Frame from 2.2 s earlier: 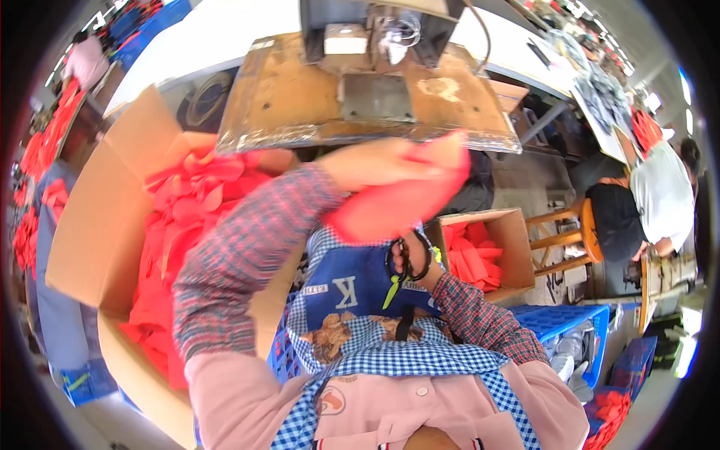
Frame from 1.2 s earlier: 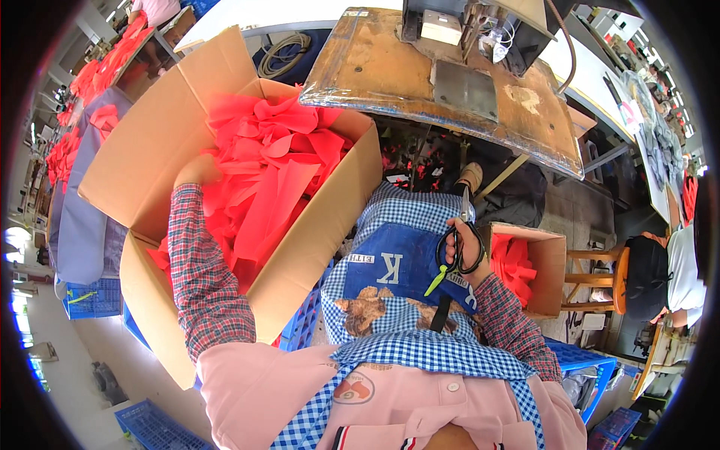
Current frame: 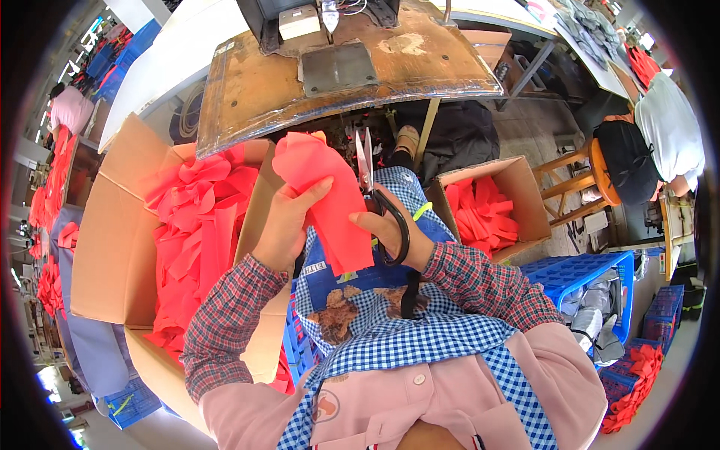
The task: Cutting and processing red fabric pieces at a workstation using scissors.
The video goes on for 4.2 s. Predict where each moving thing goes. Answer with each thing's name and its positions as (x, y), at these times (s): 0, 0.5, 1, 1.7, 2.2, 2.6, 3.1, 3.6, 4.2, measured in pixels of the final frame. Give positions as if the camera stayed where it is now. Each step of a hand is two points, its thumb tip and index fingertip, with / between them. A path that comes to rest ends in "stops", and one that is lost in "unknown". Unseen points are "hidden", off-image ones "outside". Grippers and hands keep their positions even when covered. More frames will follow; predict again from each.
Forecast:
black-handled scissors: (374, 197) (400, 170) (374, 206) (377, 206) (379, 204) (384, 210) (380, 210) (379, 209) (383, 215)
red fabric piece: (328, 200) (339, 217) (323, 207) (324, 209) (327, 217) (325, 220) (322, 213) (323, 216) (326, 218)
left hand: (328, 182)/(330, 168) (342, 200)/(348, 195) (322, 184)/(325, 178) (324, 186)/(326, 178) (333, 195)/(334, 186) (333, 197)/(333, 190) (330, 191)/(332, 183) (331, 193)/(333, 187) (336, 197)/(336, 191)
right hand: (357, 211)/(353, 188) (377, 174)/(376, 158) (354, 208)/(358, 196) (358, 207)/(359, 207) (362, 207)/(364, 208) (368, 215)/(373, 220) (364, 211)/(367, 207) (361, 214)/(367, 209) (366, 213)/(367, 224)

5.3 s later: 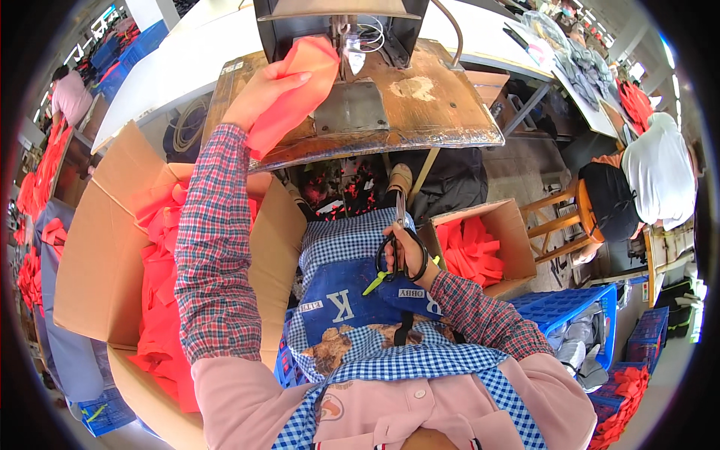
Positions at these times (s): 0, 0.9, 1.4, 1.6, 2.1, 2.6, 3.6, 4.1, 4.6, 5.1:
black-handled scissors: (401, 236) (400, 237) (400, 237) (400, 237) (400, 238) (397, 268) (405, 239) (401, 243) (411, 230) (390, 241)
red fabric piece: (295, 96) (300, 96) (303, 100) (300, 98) (306, 104) (453, 224) hidden hidden hidden hidden
red fabric piece: hidden hidden hidden hidden hidden hidden (145, 207) (369, 233) (367, 245) (358, 249)
left hand: (308, 76)/(308, 71) (317, 79)/(320, 73) (318, 85)/(323, 75) (317, 81)/(322, 71) (316, 81)/(318, 76) (467, 184)/(455, 156) (138, 213)/(142, 222) (389, 231)/(372, 216) (366, 217)/(364, 204) (360, 224)/(352, 210)

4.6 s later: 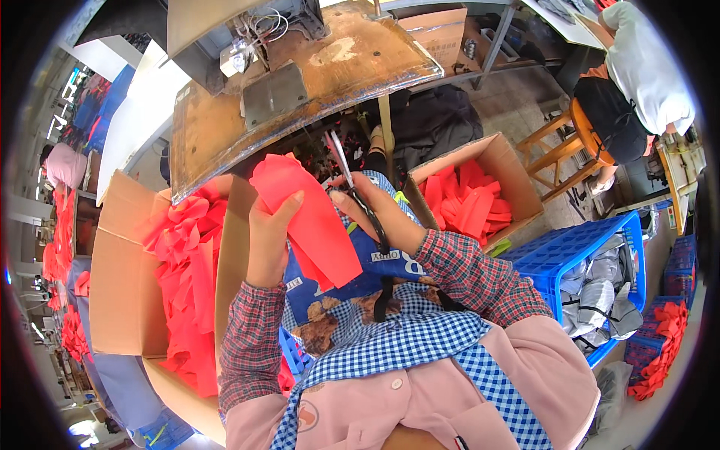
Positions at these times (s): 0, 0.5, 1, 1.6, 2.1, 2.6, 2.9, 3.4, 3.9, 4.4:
black-handled scissors: (354, 193) (340, 209) (345, 207) (350, 208) (357, 216) (392, 205) (399, 218) stops
red fabric piece: (308, 219) (306, 225) (311, 224) (314, 230) (312, 235) (317, 201) (344, 119) (308, 66) (305, 71) (301, 73)
left hand: (298, 194)/(298, 181) (300, 201)/(293, 190) (308, 202)/(300, 190) (313, 210)/(307, 196) (317, 217)/(314, 205) (305, 176)/(307, 163) (307, 100)/(316, 86) (274, 64)/(284, 47) (270, 63)/(277, 50) (272, 58)/(274, 43)
right hand: (334, 199)/(334, 189) (326, 224)/(336, 198) (328, 217)/(337, 209) (334, 218)/(342, 212) (345, 223)/(355, 226) (380, 199)/(380, 214) (391, 203)/(380, 219) stops

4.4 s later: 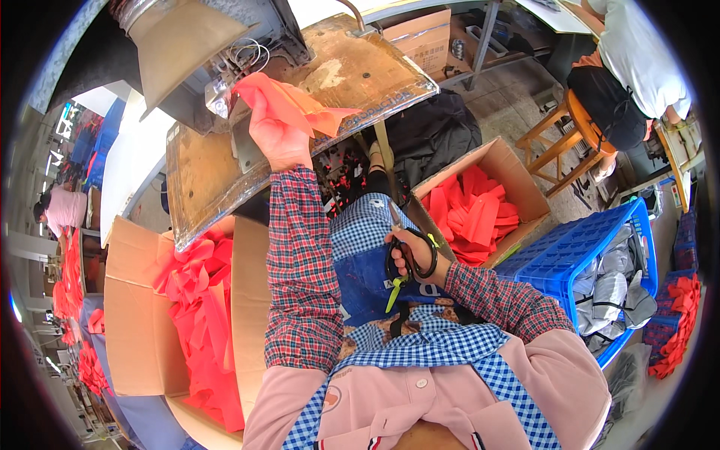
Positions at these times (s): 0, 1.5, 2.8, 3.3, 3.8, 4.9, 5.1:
black-handled scissors: (406, 242) (411, 241) (377, 220) (372, 217) (367, 249) (369, 255) (374, 256)
red fabric piece: hidden (166, 257) (327, 283) (335, 277) (328, 274) (327, 279) (328, 280)
left hand: (258, 94)/(258, 77) (186, 265)/(184, 261) (318, 230)/(318, 213) (326, 249)/(331, 232) (312, 242)/(317, 230) (321, 247)/(325, 241) (325, 248)/(329, 242)
right hand: (395, 228)/(388, 243) (400, 229)/(393, 238) (350, 243)/(345, 210) (354, 226)/(348, 218) (353, 267)/(350, 251) (356, 270)/(355, 263) (360, 267)/(362, 265)

